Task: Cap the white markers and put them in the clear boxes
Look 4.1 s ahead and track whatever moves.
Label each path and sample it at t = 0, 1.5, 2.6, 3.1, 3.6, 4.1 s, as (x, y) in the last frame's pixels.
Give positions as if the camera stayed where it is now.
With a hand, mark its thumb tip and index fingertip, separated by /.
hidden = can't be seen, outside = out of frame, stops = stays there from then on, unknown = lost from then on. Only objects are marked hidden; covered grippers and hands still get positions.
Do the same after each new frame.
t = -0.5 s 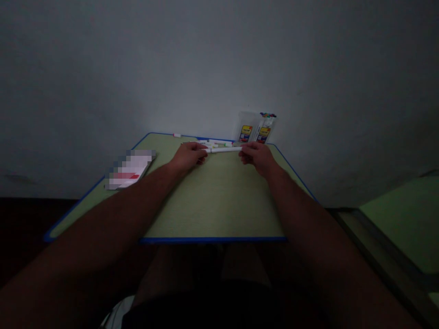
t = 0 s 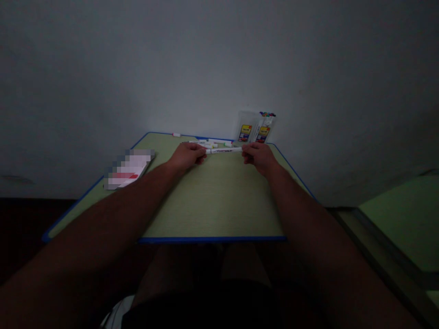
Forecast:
white marker cap: (208, 152) (210, 158) (213, 158) (213, 156) (214, 156) (217, 157)
left hand: (206, 151)/(206, 153) (209, 159)/(208, 162) (211, 160)/(214, 159) (210, 157)/(213, 157) (211, 157)/(214, 157) (213, 160)/(213, 154)
right hand: (239, 147)/(244, 150) (241, 154)/(243, 155) (246, 145)/(248, 149) (246, 146)/(248, 148) (246, 146)/(248, 147) (250, 143)/(252, 144)

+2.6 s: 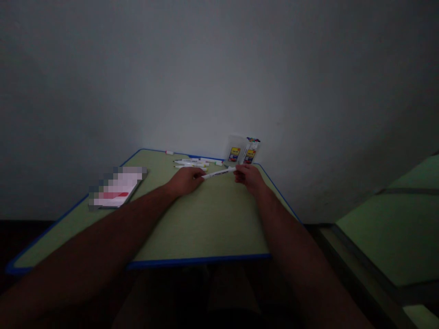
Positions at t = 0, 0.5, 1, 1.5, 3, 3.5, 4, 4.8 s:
white marker with dark end: (220, 172) (221, 172) (221, 171) (225, 170) hidden hidden (264, 132) (254, 146)
white marker cap: (204, 176) (205, 174) (206, 175) (209, 176) hidden hidden (257, 142) hidden

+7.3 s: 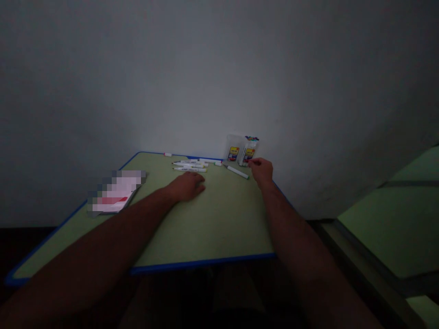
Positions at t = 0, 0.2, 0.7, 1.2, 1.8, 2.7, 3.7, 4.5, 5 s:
white marker with green end: (237, 172) (237, 172) (237, 171) (238, 173) (238, 174) (240, 168) (244, 166) stops
left hand: (205, 186)/(205, 181) (205, 186)/(204, 181) (205, 186)/(203, 181) (205, 186)/(204, 181) (205, 186)/(204, 181) (204, 186)/(203, 180) (206, 178)/(205, 173) (214, 170)/(217, 164) (217, 170)/(215, 168)
right hand: (249, 163)/(249, 162) (250, 166)/(248, 164) (241, 175)/(238, 171) (241, 174)/(240, 174) (242, 176)/(240, 175) (241, 173)/(241, 167) (245, 172)/(245, 167) stops

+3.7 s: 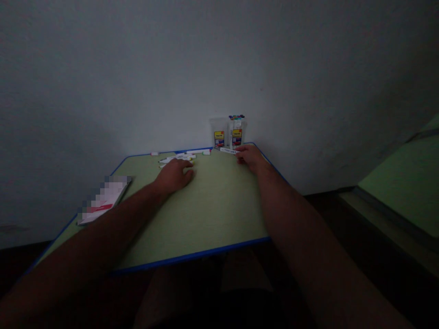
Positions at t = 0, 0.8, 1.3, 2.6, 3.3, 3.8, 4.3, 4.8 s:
white marker with green end: (230, 151) (231, 150) (231, 150) (202, 164) stops
white marker cap with green end: (206, 152) (206, 156) (206, 158) (170, 167) (171, 170) (173, 170) (177, 172) (177, 172)
left hand: (193, 171)/(193, 166) (203, 160)/(206, 154) (206, 160)/(205, 159) (172, 171)/(174, 166) (173, 175)/(175, 168) (174, 176)/(176, 169) (178, 178)/(180, 170) (179, 177)/(181, 170)
right hand: (236, 156)/(235, 151) (236, 154)/(235, 150) (236, 153)/(235, 150) (208, 168)/(209, 159) stops

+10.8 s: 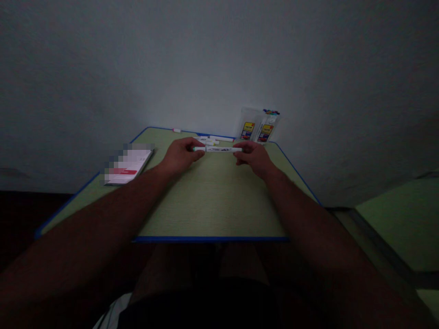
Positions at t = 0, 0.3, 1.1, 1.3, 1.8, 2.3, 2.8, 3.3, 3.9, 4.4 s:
right hand: (231, 154)/(233, 148) (228, 153)/(230, 146) (228, 148)/(231, 144) (232, 148)/(234, 142) (237, 146)/(240, 141) (236, 146)/(240, 142) (234, 145)/(236, 141) stops

